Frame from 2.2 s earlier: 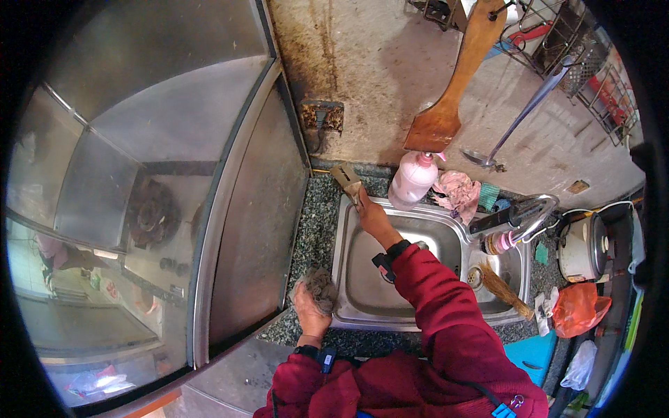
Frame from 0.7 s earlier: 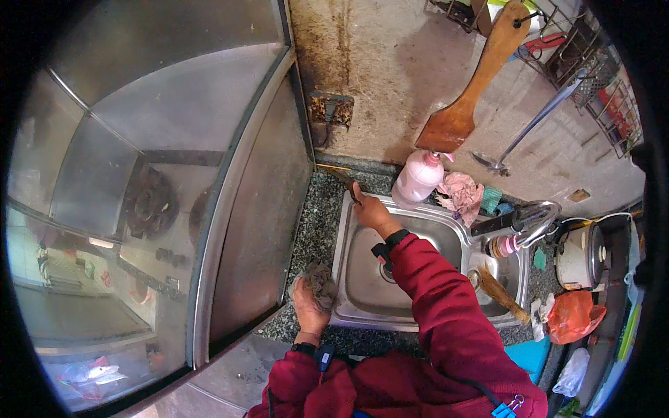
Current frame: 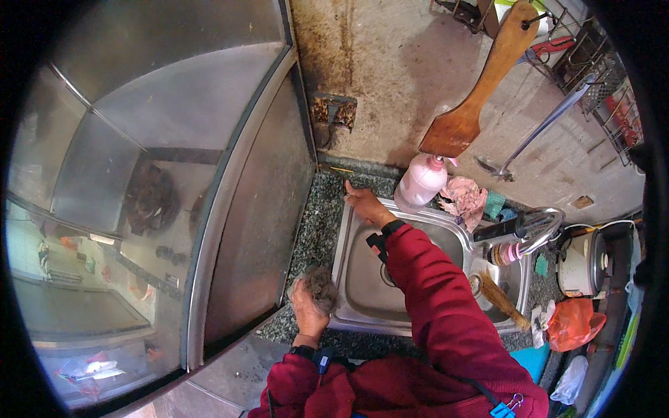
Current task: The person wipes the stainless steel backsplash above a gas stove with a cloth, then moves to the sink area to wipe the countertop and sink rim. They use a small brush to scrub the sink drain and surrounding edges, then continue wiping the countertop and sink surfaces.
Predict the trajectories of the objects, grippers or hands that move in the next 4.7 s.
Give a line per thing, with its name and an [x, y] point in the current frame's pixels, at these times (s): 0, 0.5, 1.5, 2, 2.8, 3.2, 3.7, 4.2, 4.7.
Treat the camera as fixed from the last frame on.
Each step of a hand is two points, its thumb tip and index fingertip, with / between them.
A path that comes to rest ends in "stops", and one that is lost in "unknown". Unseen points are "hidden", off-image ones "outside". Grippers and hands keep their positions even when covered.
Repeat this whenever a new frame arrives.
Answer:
metal slotted tongs: [346, 184] [346, 179] [344, 177] [339, 171] [342, 168] [342, 176] [339, 180] [338, 174] [346, 207]
right hand: [346, 198]/[342, 190] [343, 185]/[342, 194] [342, 181]/[344, 174] [351, 183]/[353, 183] [350, 183]/[350, 177] [348, 194]/[358, 199] [339, 195]/[347, 195] [341, 192]/[348, 192] [355, 221]/[355, 226]

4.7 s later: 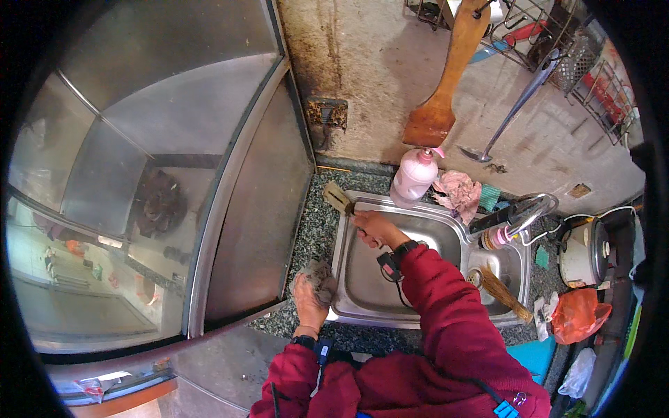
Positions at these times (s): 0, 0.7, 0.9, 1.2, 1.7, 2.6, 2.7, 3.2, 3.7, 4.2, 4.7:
metal slotted tongs: [344, 205] [403, 260] [437, 274] [490, 310] [536, 355] [535, 333] [533, 335] [540, 336] [540, 342] [524, 328] [506, 322]
gray cleaning cloth: [318, 282] [316, 281] [310, 279] [309, 278] [298, 264] [314, 287] stops
left hand: [328, 294]/[313, 275] [326, 291]/[310, 274] [319, 290]/[306, 270] [319, 282]/[314, 269] [301, 286]/[283, 256] [466, 356]/[483, 340] [465, 356]/[483, 340] [450, 356]/[462, 347] [427, 356]/[431, 355] [418, 354]/[422, 334] [427, 345]/[427, 330]
right hand: [353, 218]/[353, 222] [421, 277]/[421, 287] [451, 294]/[446, 297] [492, 333]/[485, 326] [528, 361]/[525, 361] [528, 345]/[529, 338] [527, 346]/[528, 339] [531, 351]/[534, 344] [529, 360]/[538, 351] [525, 346]/[539, 330] [506, 347]/[519, 325]

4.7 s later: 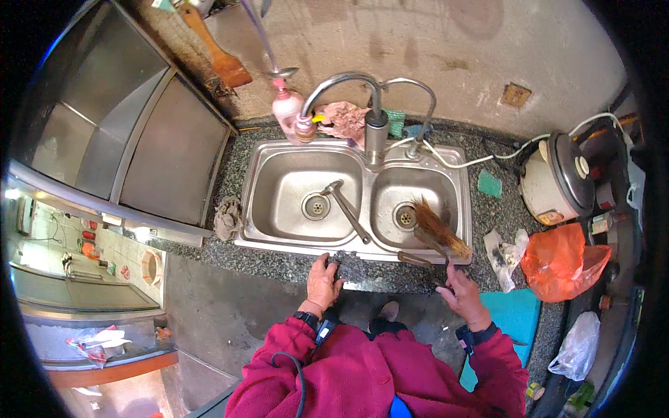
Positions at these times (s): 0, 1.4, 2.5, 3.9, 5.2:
metal slotted tongs: [431, 256] [263, 138] [257, 137] [419, 233] [511, 291]
left hand: [343, 282]/[337, 263] [248, 215]/[239, 204] [248, 216]/[241, 206] [245, 215]/[236, 204] [438, 294]/[446, 291]
right hand: [439, 291]/[448, 259] [271, 149]/[266, 136] [260, 145]/[265, 150] [419, 263]/[418, 253] [496, 307]/[500, 300]

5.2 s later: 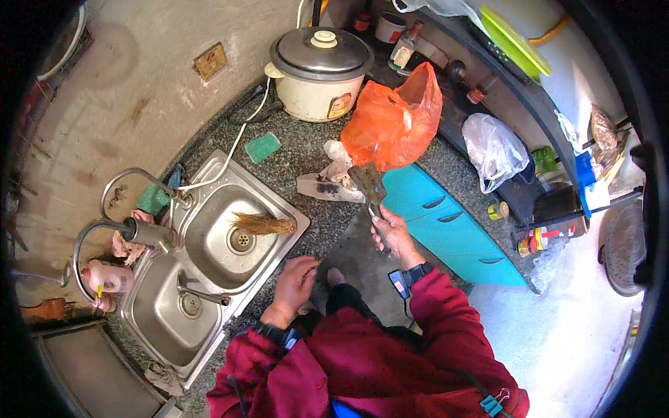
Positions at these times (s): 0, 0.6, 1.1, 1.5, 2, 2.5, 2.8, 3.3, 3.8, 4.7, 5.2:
metal slotted tongs: [372, 193] [338, 200] [314, 208] [318, 212] [323, 205] [321, 208] [323, 208] [318, 214] [317, 213] [292, 240] [278, 233]
crumpled white tissue: [338, 172] [338, 172] [337, 182] [338, 176] [341, 179] [339, 180] [341, 186] [338, 176] [336, 181] [345, 169] [342, 173]
left hand: [313, 274]/[315, 264] [346, 227]/[346, 220] [318, 236]/[316, 229] [314, 239]/[313, 235] [313, 226]/[309, 221] [302, 229]/[303, 218] [301, 229]/[308, 216] [295, 241]/[302, 222] [295, 240]/[304, 220] [302, 264]/[302, 256] [288, 263]/[282, 250]
right hand: [373, 219]/[374, 208] [349, 244]/[351, 218] [347, 187]/[342, 179] [343, 181]/[344, 174] [340, 190]/[339, 183] [342, 188]/[334, 177] [342, 190]/[338, 179] [339, 178]/[342, 174] [339, 187]/[338, 179] [351, 170]/[344, 156] [305, 282]/[292, 240]

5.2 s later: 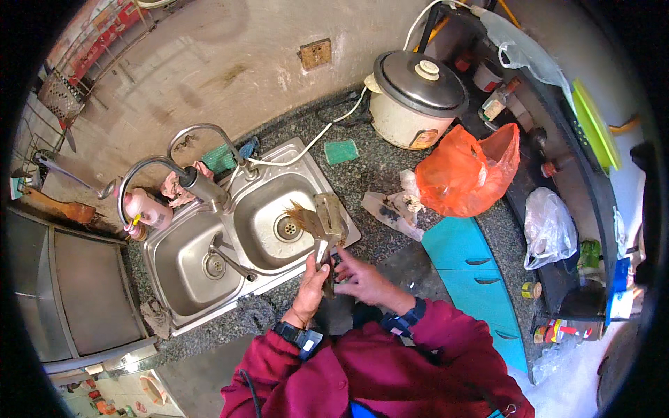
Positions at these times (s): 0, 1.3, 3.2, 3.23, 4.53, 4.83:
metal slotted tongs: [328, 236] [362, 196] [359, 185] stops
left hand: [327, 267]/[326, 253] [208, 342]/[206, 340] [208, 344]/[203, 339] [208, 344]/[203, 340] [173, 351]/[167, 349] [175, 347]/[173, 345]
right hand: [335, 291]/[338, 248] [376, 218]/[377, 211] [412, 236]/[415, 228] [413, 236]/[416, 229] [182, 327]/[159, 311] [170, 325]/[156, 317]

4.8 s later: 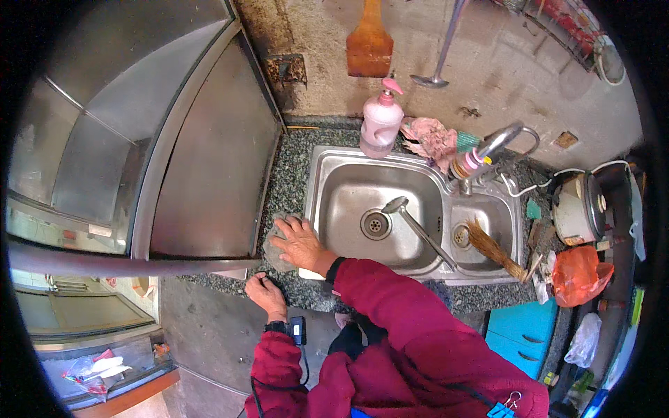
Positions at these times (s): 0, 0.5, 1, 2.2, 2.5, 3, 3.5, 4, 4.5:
gray cleaning cloth: [283, 242] [290, 159] [296, 155] [290, 150] [290, 170] [284, 202] [281, 206] [281, 224] [279, 232]
right hand: [287, 256]/[275, 238] [287, 192]/[275, 177] [297, 172]/[286, 163] [287, 165]/[282, 156] [296, 178]/[292, 172] [294, 206]/[295, 198] [290, 205]/[281, 202] [289, 227]/[276, 222] [289, 238]/[279, 233]

